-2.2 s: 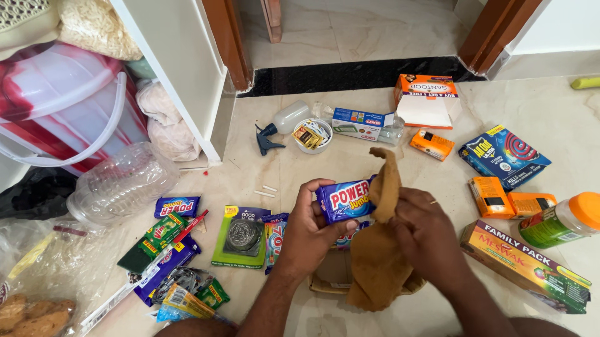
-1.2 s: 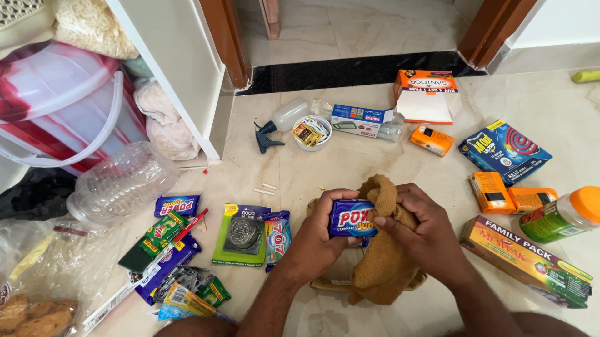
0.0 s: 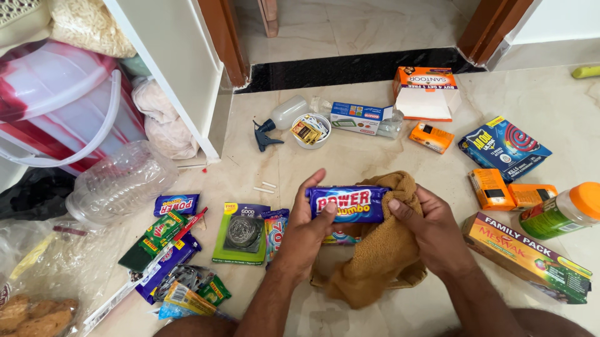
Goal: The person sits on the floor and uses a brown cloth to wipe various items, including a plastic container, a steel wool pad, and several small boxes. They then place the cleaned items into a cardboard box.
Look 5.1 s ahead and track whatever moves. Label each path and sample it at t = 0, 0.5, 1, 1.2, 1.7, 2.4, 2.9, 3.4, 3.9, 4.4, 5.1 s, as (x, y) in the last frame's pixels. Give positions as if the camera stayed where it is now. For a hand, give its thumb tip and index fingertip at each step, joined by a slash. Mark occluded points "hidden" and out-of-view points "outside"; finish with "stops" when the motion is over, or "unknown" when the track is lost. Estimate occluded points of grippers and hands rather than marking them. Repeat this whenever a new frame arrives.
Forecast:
brown cloth: (380, 243) (350, 248) (341, 235) (351, 246) (344, 242) (340, 232) (340, 242) (343, 238) (357, 246) (344, 235) (352, 257)
blue Power Jumbo soap bar: (348, 204) (324, 210) (326, 212) (326, 212) hidden hidden hidden hidden (326, 212) (304, 206) (319, 219)
left hand: (334, 202)/(324, 175) (296, 191)/(345, 186) (308, 194)/(334, 194) (312, 195)/(325, 193) (312, 192)/(346, 190) (306, 190)/(336, 185) (305, 195)/(327, 187) (310, 193)/(342, 189) (304, 191)/(319, 181) (312, 188)/(320, 180) (310, 191)/(310, 192)
right hand: (392, 203)/(382, 190) (346, 229)/(346, 209) (343, 246)/(331, 229) (353, 231)/(352, 212) (344, 247)/(341, 225) (336, 256)/(338, 228) (343, 242)/(339, 234) (345, 248)/(340, 230) (363, 239)/(364, 222) (352, 241)/(347, 227) (362, 225)/(359, 224)

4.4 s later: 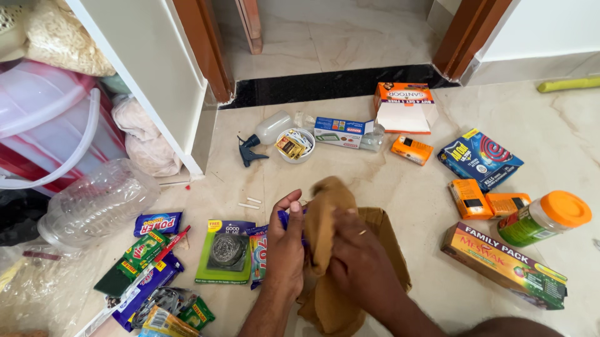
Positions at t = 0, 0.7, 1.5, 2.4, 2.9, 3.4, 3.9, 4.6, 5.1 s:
brown cloth: (325, 248) (335, 269) (352, 256) (341, 265) (300, 326) (329, 327) (329, 327) (329, 327) (311, 321)
blue Power Jumbo soap bar: (286, 220) (301, 233) (329, 228) (317, 214) (305, 213) (336, 257) (334, 266) (332, 254) (330, 256)
707 soap bar: (259, 255) (259, 255) (259, 255) (259, 255) (259, 255) (259, 255) (259, 255) (259, 255) (258, 236)
left hand: (293, 202)/(302, 194) (291, 206)/(292, 206) (329, 230)/(342, 213) (312, 213)/(312, 194) (301, 205)/(294, 185) (342, 253)/(342, 231) (309, 256)/(314, 249) (315, 250)/(317, 238) (284, 259)/(258, 232)
right hand: (333, 254)/(327, 240) (343, 237)/(341, 237) (354, 242)/(349, 221) (342, 245)/(336, 234) outside/(290, 325) (349, 262)/(349, 228) (346, 266)/(356, 263) (343, 255)/(343, 235) outside/(315, 333)

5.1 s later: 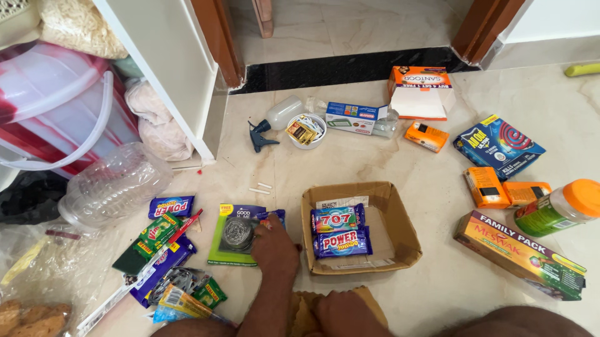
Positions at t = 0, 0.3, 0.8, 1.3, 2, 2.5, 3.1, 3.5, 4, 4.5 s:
brown cloth: (323, 307) (314, 315) (363, 223) (361, 219) (378, 233) (368, 247) (383, 230) (348, 230) (364, 258) (365, 238)
707 soap bar: (274, 223) (276, 223) (337, 226) (339, 217) (345, 200) (355, 186) (345, 209) (319, 192) (343, 224) (337, 204)
left hand: (297, 246)/(271, 219) (289, 240)/(264, 212) (325, 199)/(345, 190) (323, 195)/(349, 195) (335, 192)/(356, 175) (354, 198)/(355, 176) (344, 194)/(356, 205) (309, 192)/(319, 181) (337, 200)/(365, 208) (353, 201)/(355, 196)
right hand: (312, 335)/(328, 319) (325, 335)/(323, 324) (369, 217)/(368, 201) (360, 226)/(358, 212) (376, 209)/(370, 203) (365, 215)/(356, 211) (381, 200)/(378, 194) (342, 234)/(337, 220) (358, 223)/(356, 207) (355, 214)/(361, 198)

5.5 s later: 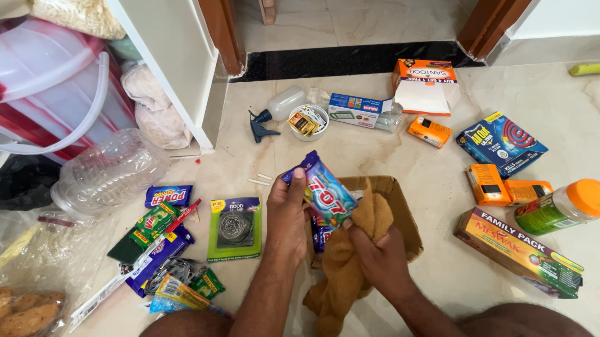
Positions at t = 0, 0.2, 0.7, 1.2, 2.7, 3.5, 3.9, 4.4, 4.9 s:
brown cloth: (349, 257) (355, 253) (351, 229) (320, 301) (339, 313) stops
707 soap bar: (322, 190) (332, 189) (324, 182) (316, 186) (348, 235) stops
left hand: (299, 172)/(306, 174) (324, 181)/(316, 175) (317, 183)/(305, 182) (303, 180)/(293, 182) (328, 238)/(330, 229) (323, 247)/(327, 229) (330, 248)/(332, 223) (331, 240)/(330, 225) (201, 177)/(208, 174)
right hand: (348, 224)/(345, 221) (361, 214)/(359, 207) (342, 234)/(340, 210) (334, 319)/(324, 311) (359, 255)/(360, 214) (351, 254)/(352, 211) (347, 253)/(349, 210) (347, 247)/(345, 213) (326, 273)/(322, 248)

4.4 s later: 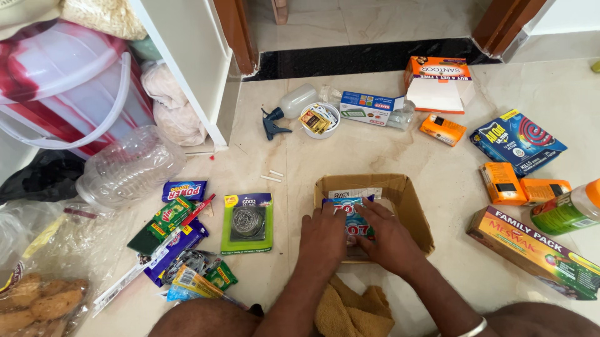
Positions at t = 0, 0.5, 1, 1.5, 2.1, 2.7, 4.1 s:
brown cloth: (352, 311) (352, 311) (352, 311) (352, 311) (352, 311) (345, 294) (378, 239)
blue Power Jumbo soap bar: (185, 191) (177, 189) (171, 187) (207, 174) (273, 151) (332, 203) (353, 199)
left hand: (342, 235)/(340, 220) (215, 173)/(221, 170) (205, 176)/(208, 172) (199, 188)/(202, 179) (267, 148)/(251, 115) (309, 181)/(326, 170) (329, 182)/(349, 179)
right hand: (357, 243)/(356, 209) (337, 266)/(332, 242) (325, 304)/(322, 298) (326, 302)/(326, 299) (336, 299)/(339, 297) (375, 303)/(375, 293) (367, 235)/(360, 217)

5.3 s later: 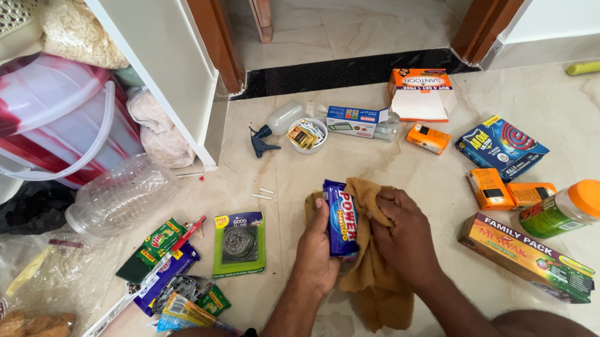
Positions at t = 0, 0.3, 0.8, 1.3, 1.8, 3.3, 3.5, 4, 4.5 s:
brown cloth: (373, 253) (333, 259) (368, 265) (381, 249) (407, 252) (372, 225) (374, 228) (367, 225) (378, 223)
blue Power Jumbo soap bar: (341, 219) (326, 203) (346, 203) (341, 219) (348, 209) (333, 223) (330, 220) (320, 197) (349, 238)
left hand: (318, 202)/(344, 203) (301, 197)/(342, 194) (322, 203)/(357, 203) (358, 217)/(361, 209) (355, 219)/(353, 195) (320, 199)/(327, 198) (310, 196)/(317, 196) (310, 196)/(322, 189) (337, 204)/(358, 208)
right hand: (370, 221)/(370, 203) (345, 265)/(337, 244) (359, 253)/(355, 234) (375, 229)/(367, 203) (409, 215)/(398, 196) (351, 232)/(358, 211) (357, 231)/(360, 215) (349, 240)/(353, 220) (371, 215)/(378, 196)

